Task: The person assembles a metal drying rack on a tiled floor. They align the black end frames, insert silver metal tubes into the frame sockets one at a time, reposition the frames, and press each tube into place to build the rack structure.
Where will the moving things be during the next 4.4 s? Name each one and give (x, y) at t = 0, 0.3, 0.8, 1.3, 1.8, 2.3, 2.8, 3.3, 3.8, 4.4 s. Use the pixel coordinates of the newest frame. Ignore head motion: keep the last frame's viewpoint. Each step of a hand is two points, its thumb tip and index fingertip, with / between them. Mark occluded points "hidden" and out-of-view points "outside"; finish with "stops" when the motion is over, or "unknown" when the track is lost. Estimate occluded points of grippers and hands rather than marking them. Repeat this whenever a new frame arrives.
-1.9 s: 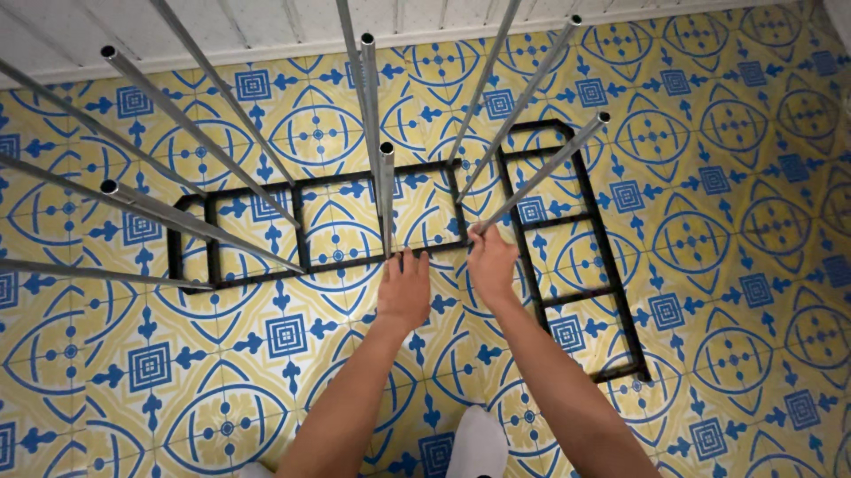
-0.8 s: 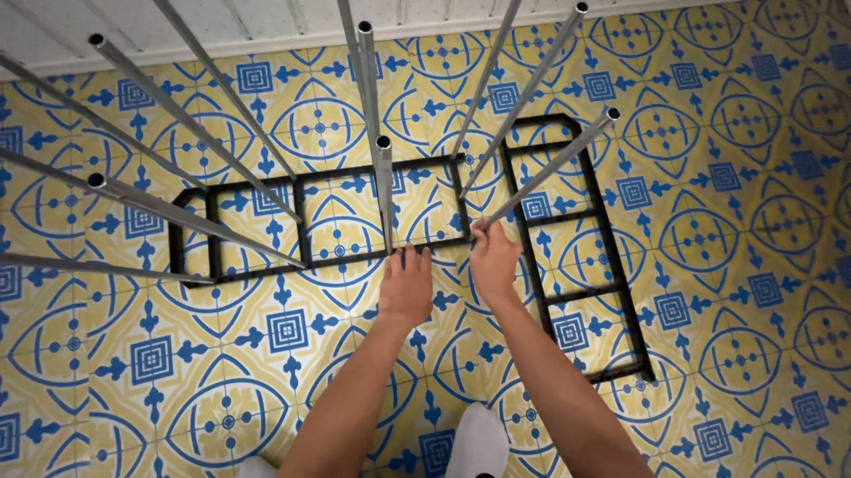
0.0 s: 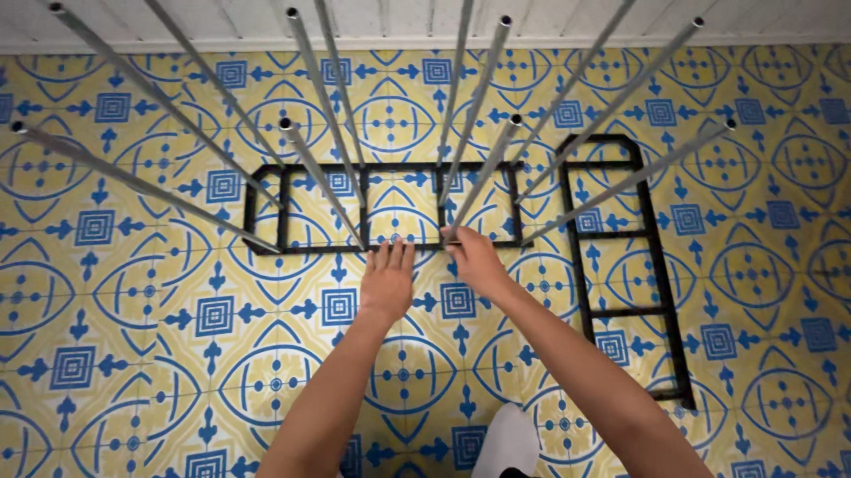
black rack frame with silver tubes: (390, 207) (388, 205) (391, 208) (389, 207) (392, 205) (390, 206) (389, 205) (389, 205) (396, 197) (401, 194)
left hand: (404, 277)/(407, 242) (404, 277)/(405, 246) (403, 274)/(410, 246) (399, 277)/(405, 244) (387, 279)/(399, 244) (385, 277)/(394, 246) (389, 279)/(397, 244) (385, 283)/(394, 249) (377, 285)/(392, 251) (341, 278)/(342, 238)
right hand: (450, 246)/(446, 232) (450, 242)/(442, 237) (459, 240)/(446, 236) (452, 244)/(452, 236) (458, 238)/(453, 229) (455, 245)/(452, 236) (449, 241)/(446, 230) (453, 244)/(452, 238) (461, 224)/(466, 221) (385, 224)/(378, 219)

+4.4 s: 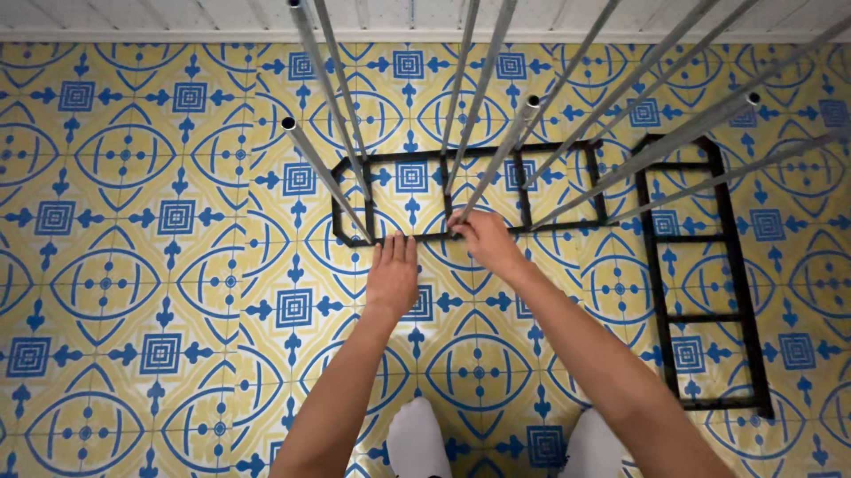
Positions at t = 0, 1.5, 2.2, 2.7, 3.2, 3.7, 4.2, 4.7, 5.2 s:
left hand: (407, 278)/(408, 238) (401, 274)/(406, 237) (354, 240)/(343, 225) (363, 228)/(367, 217) stops
right hand: (457, 224)/(450, 219) (457, 228)/(452, 222) (432, 273)/(430, 252) (411, 273)/(409, 238) (417, 273)/(410, 239) (424, 269)/(410, 240) stops

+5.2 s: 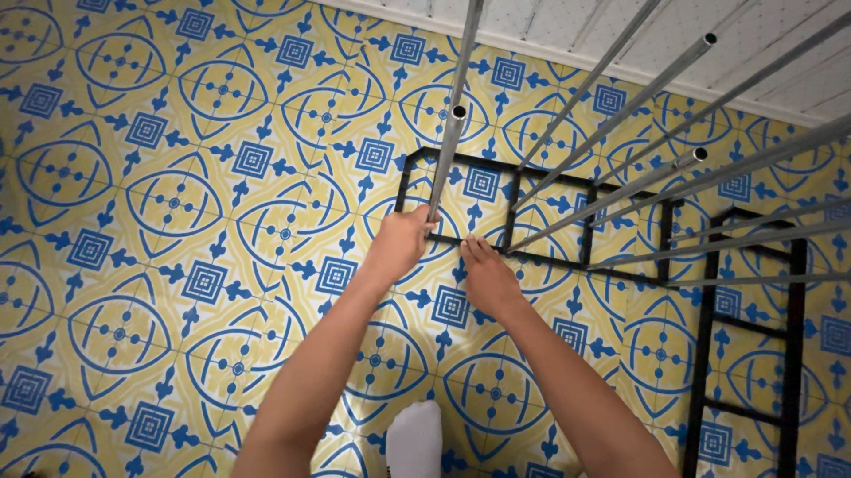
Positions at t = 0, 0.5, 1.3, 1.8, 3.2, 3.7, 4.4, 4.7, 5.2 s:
left hand: (430, 222)/(434, 217) (434, 242)/(437, 219) (446, 196)/(451, 190) (447, 194)/(446, 181) (417, 205)/(424, 194) (446, 283)/(451, 272) (458, 269)/(467, 261) stops
right hand: (473, 275)/(466, 241) (472, 269)/(466, 248) (468, 271)/(469, 268) (468, 268)/(468, 264) (471, 292)/(470, 271) (536, 232)/(540, 214) (537, 201)/(534, 196) stops

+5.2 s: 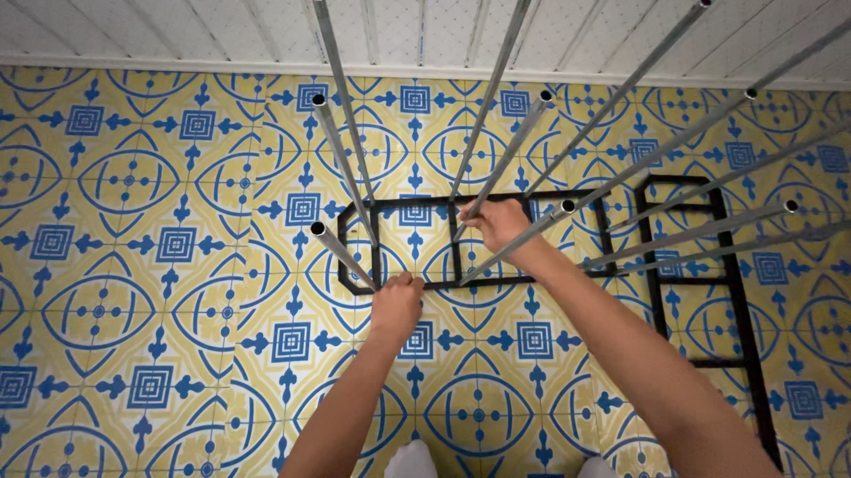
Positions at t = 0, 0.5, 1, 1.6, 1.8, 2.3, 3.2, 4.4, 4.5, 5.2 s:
black rack frame with silver tubes: (477, 242) (478, 242) (434, 245) (439, 243) (440, 244) (437, 243) (440, 245) (430, 245) (429, 248) (433, 240)
left hand: (411, 294)/(417, 290) (414, 296)/(420, 285) (357, 287)/(364, 281) (443, 304)/(450, 290) (443, 298)/(448, 285) (443, 292)/(446, 289) (445, 291)/(448, 289) (461, 307)/(472, 292) (471, 303)/(481, 295) (497, 295)/(499, 284)
right hand: (469, 218)/(465, 214) (464, 221)/(455, 207) (463, 302)/(453, 277) (536, 266)/(532, 258) (517, 238)/(519, 211) (510, 222)/(504, 219) (512, 223)/(507, 220) (566, 347)/(563, 341) (593, 344)/(590, 338) (579, 222)/(583, 195)

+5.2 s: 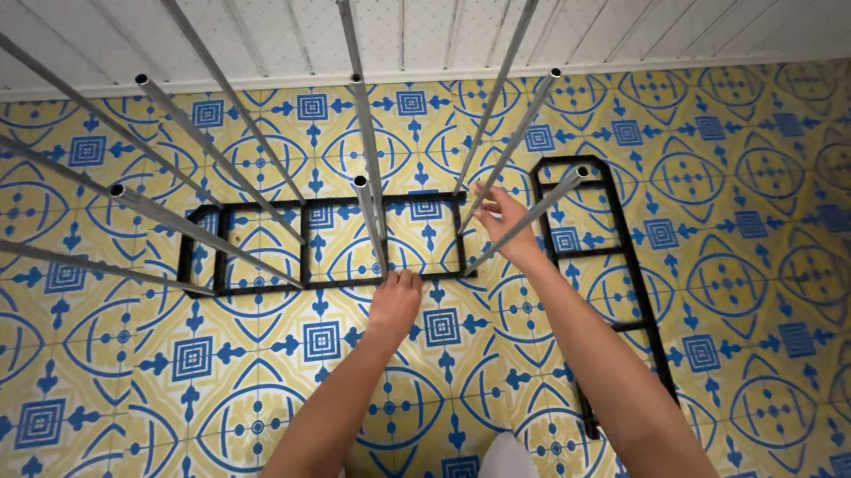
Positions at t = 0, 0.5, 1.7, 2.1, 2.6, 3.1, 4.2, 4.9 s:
black rack frame with silver tubes: (332, 243) (333, 240) (335, 235) (334, 235) (343, 242) (348, 242) (339, 220) (313, 217)
left hand: (410, 291)/(412, 280) (409, 286)/(410, 282) (410, 284)/(411, 279) (411, 281)/(412, 276) (345, 323)/(357, 315) (324, 277)/(308, 262) (384, 257)/(369, 232) (326, 230)/(319, 227)
right hand: (476, 211)/(478, 184) (480, 205)/(473, 202) (476, 207)/(471, 204) (473, 208)/(471, 199) (478, 315)/(480, 308) (409, 267)/(412, 262) (494, 265)/(499, 252) (447, 234)/(441, 222)

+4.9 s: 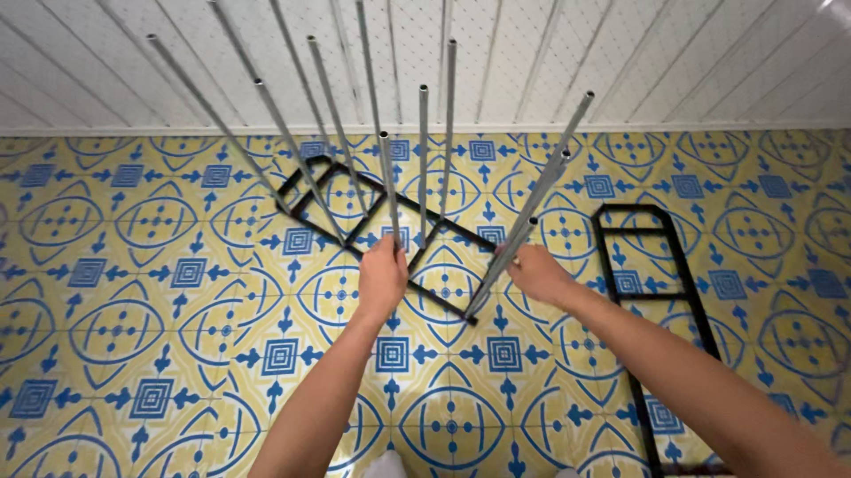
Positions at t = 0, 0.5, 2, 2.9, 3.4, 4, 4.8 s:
black rack frame with silver tubes: (390, 239) (384, 238) (347, 238) (432, 254) (475, 254) (467, 244) (458, 250)
left hand: (403, 249)/(397, 246) (403, 276)/(389, 260) (402, 299)/(393, 289) (337, 299)/(338, 293) (358, 237)/(359, 223) (346, 261)/(347, 249) (335, 256)/(339, 249)
right hand: (508, 264)/(502, 254) (522, 259)/(525, 246) (396, 196)/(385, 179) (444, 246)/(446, 244) (456, 248)/(463, 246) (436, 232)/(443, 233) (430, 261)/(435, 253)

